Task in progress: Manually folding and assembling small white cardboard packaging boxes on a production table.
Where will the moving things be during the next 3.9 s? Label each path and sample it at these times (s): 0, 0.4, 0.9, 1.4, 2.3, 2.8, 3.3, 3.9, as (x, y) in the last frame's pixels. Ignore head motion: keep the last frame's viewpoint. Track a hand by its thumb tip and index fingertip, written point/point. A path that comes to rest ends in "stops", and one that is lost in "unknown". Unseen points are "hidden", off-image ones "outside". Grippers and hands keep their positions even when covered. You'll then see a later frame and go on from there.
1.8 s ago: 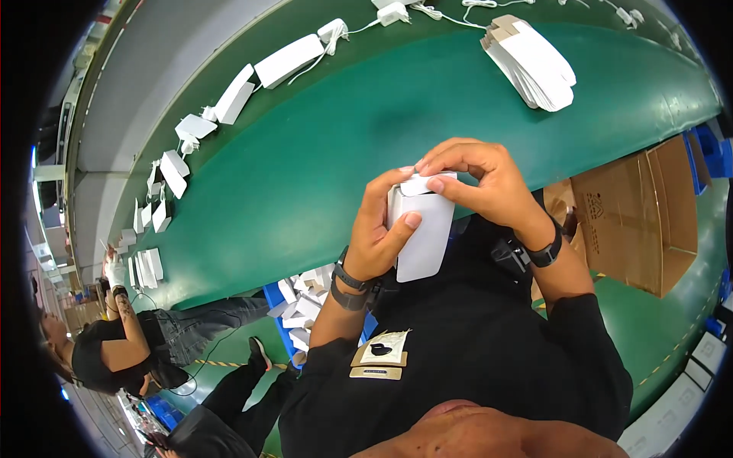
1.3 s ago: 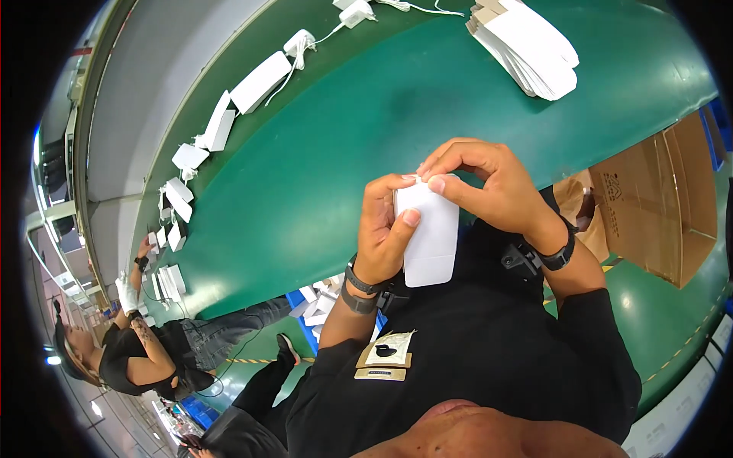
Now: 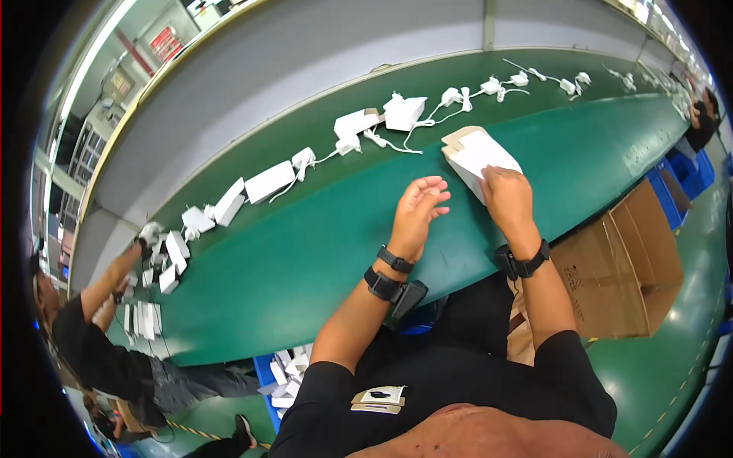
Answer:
small white cardboard box: (483, 158) (406, 235) (426, 266) (447, 277) (473, 262) (443, 103) (461, 81) (462, 87)
small white cardboard box: hidden hidden hidden hidden hidden hidden (547, 133) (494, 225)
left hand: (435, 188)/(438, 177) (393, 241)/(408, 204) (411, 268)/(403, 222) (435, 264)/(409, 233) (456, 254)/(446, 229) (423, 103)/(417, 108) (467, 98)/(463, 103) (482, 238)/(476, 192)
right hand: (486, 181)/(486, 178) (433, 249)/(431, 231) (443, 248)/(440, 221) (459, 256)/(453, 248) (478, 250)/(469, 237) (524, 174)/(530, 155) (546, 160)/(546, 147) (506, 217)/(496, 203)

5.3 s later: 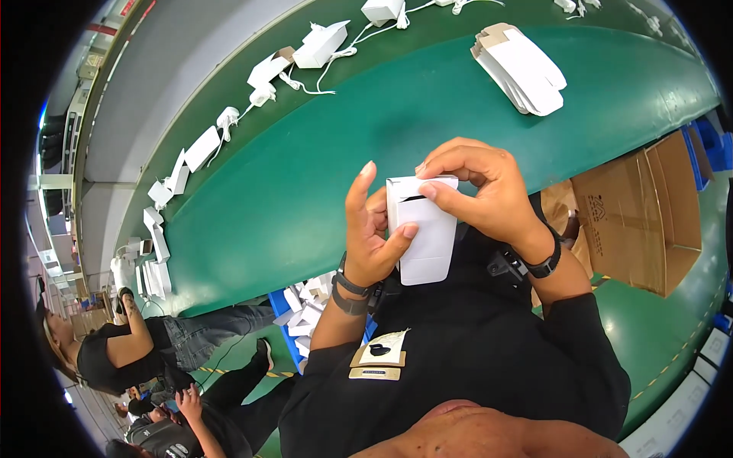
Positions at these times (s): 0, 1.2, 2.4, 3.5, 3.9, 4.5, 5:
small white cardboard box: (424, 229) (446, 15) (462, 16) stops
small white cardboard box: hidden (532, 54) (524, 166) (532, 194) (541, 188) (517, 82) (506, 4)
left hand: (416, 229)/(367, 163) (430, 33)/(427, 30) (536, 201)/(508, 122) (532, 184)/(481, 122) (535, 192)/(507, 126) (506, 59)/(488, 47) outside
right hand: (430, 192)/(425, 178) (547, 75)/(546, 72) (541, 143)/(530, 114) (550, 159)/(545, 149) (554, 157)/(549, 148) (577, 81)/(580, 54) (591, 73)/(592, 66)

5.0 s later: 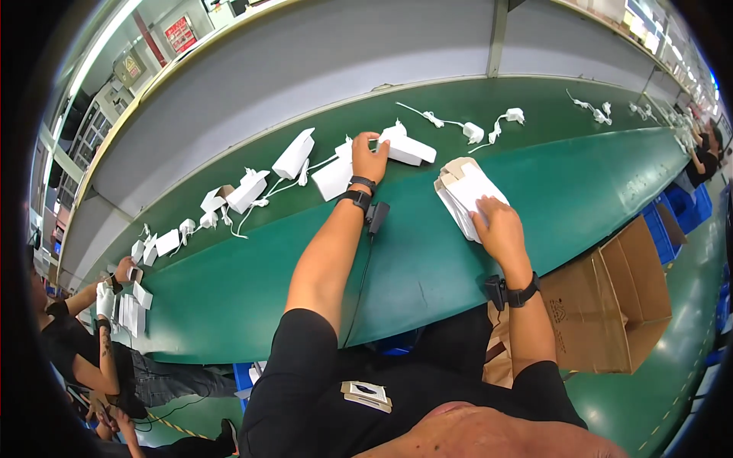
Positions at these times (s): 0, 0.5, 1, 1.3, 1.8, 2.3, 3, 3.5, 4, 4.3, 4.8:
small white cardboard box: (475, 189) (382, 228) (395, 312) (394, 306) (411, 313) (418, 317) (440, 293) (437, 145) (431, 140) stops
small white cardboard box: hidden hidden hidden hidden hidden hidden hidden hidden (528, 163) (470, 223) (465, 285)
left hand: (387, 139)/(377, 136) (381, 246)/(397, 211) (400, 312)/(398, 252) (398, 280)/(383, 240) (411, 282)/(395, 248) (413, 314)/(400, 275) (427, 280)/(426, 255) (431, 123)/(417, 115) (499, 158)/(477, 140) (496, 238)/(449, 192) (472, 283)/(469, 238)
right hand: (479, 211)/(484, 202) (403, 278)/(401, 266) (430, 290)/(424, 268) (422, 266)/(414, 250) (440, 262)/(432, 257) (429, 279)/(423, 272) (453, 264)/(445, 258) (518, 194)/(526, 169) (543, 181)/(543, 169) (492, 246)/(484, 231) (495, 270)/(488, 257)

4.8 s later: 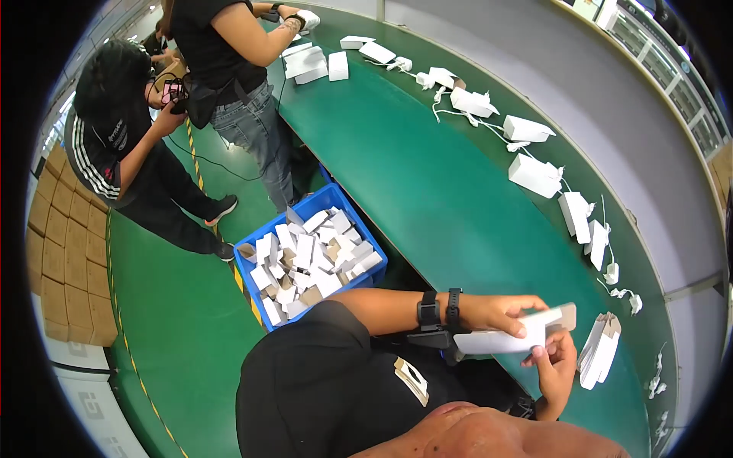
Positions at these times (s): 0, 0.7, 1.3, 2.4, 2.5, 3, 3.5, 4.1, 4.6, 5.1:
small white cardboard box: (515, 333) (505, 340) (524, 363) (610, 260) (618, 266) (636, 281) stops
small white cardboard box: hidden hidden hidden hidden (613, 355) (618, 365) (614, 338) (582, 383) (569, 389) (576, 403)
left hand: (527, 337)/(553, 315) (522, 324)/(533, 292) (517, 350)/(544, 324) (619, 239)/(612, 224) (627, 253)/(625, 240) (580, 379)/(580, 379) (596, 367)/(608, 320) (581, 381)/(594, 330) (576, 366)/(584, 339) (574, 392)/(597, 362)
right hand: (532, 353)/(540, 341) (538, 340)/(547, 323) (547, 355)/(549, 346) (598, 366)/(609, 360) (601, 369)/(608, 364) (607, 382)/(612, 377) (585, 379)/(596, 372) (585, 396)/(594, 381) (585, 386)/(589, 378) (590, 398)/(594, 389)

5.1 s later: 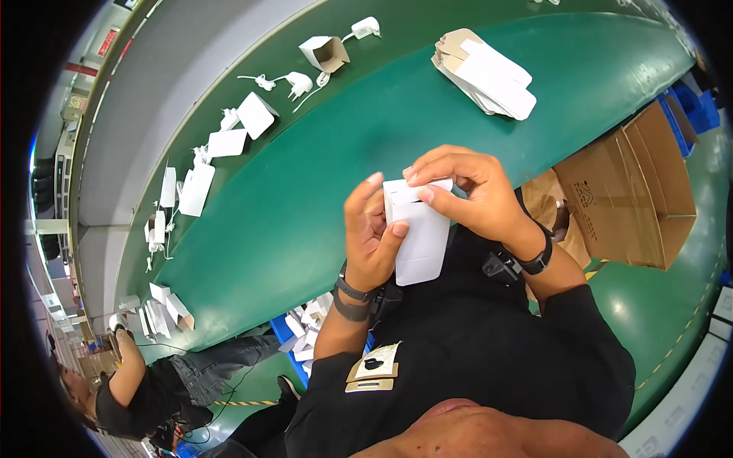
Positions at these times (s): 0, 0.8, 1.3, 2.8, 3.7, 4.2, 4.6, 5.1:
small white cardboard box: (418, 230) (394, 45) (407, 27) stops
small white cardboard box: hidden (494, 59) (448, 63) (500, 189) (510, 139) (413, 31) (462, 10) (462, 10)
small white cardboard box: hidden hidden hidden hidden hidden (552, 44) (566, 26) (576, 131)
left hand: (403, 223)/(368, 174) (365, 45)/(361, 47) (452, 83)/(429, 55) (499, 192)/(451, 131) (498, 110)/(494, 97) (406, 4)/(392, 3) (548, 55)/(505, 24) (530, 136)/(501, 94)
right hand: (427, 196)/(415, 185) (493, 89)/(504, 74) (484, 101)/(487, 89) (516, 153)/(509, 145) (523, 102)/(515, 91) (524, 75)/(529, 62) (557, 79)/(558, 57) (554, 140)/(538, 113)

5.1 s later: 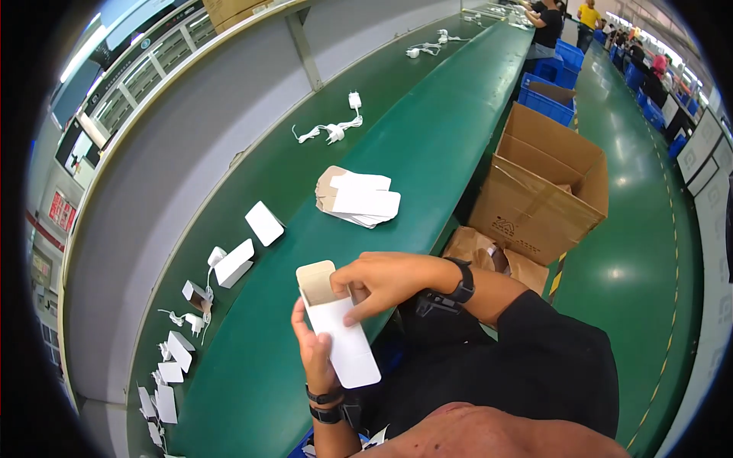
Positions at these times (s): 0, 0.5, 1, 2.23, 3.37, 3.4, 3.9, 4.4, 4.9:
small white cardboard box: (340, 329) (359, 334) (357, 320) (281, 198) (291, 186) stops
small white cardboard box: hidden hidden hidden (370, 182) (371, 274) (375, 273) (384, 276) (389, 253) (398, 241)
left hand: (325, 337)/(310, 296) (334, 327)/(310, 303) (358, 317)/(305, 290) (264, 204)/(254, 206) (369, 291)/(355, 255) (372, 290)/(357, 254) (359, 270)/(350, 258) (382, 258)/(339, 241) (386, 243)/(363, 222)
right hand: (353, 322)/(338, 301) (351, 310)/(339, 293) (351, 292)/(346, 289) (375, 201)/(374, 184) (383, 265)/(366, 247) (389, 267)/(371, 250) (379, 250)/(368, 242) (384, 228)/(377, 227) (389, 217)/(386, 218)

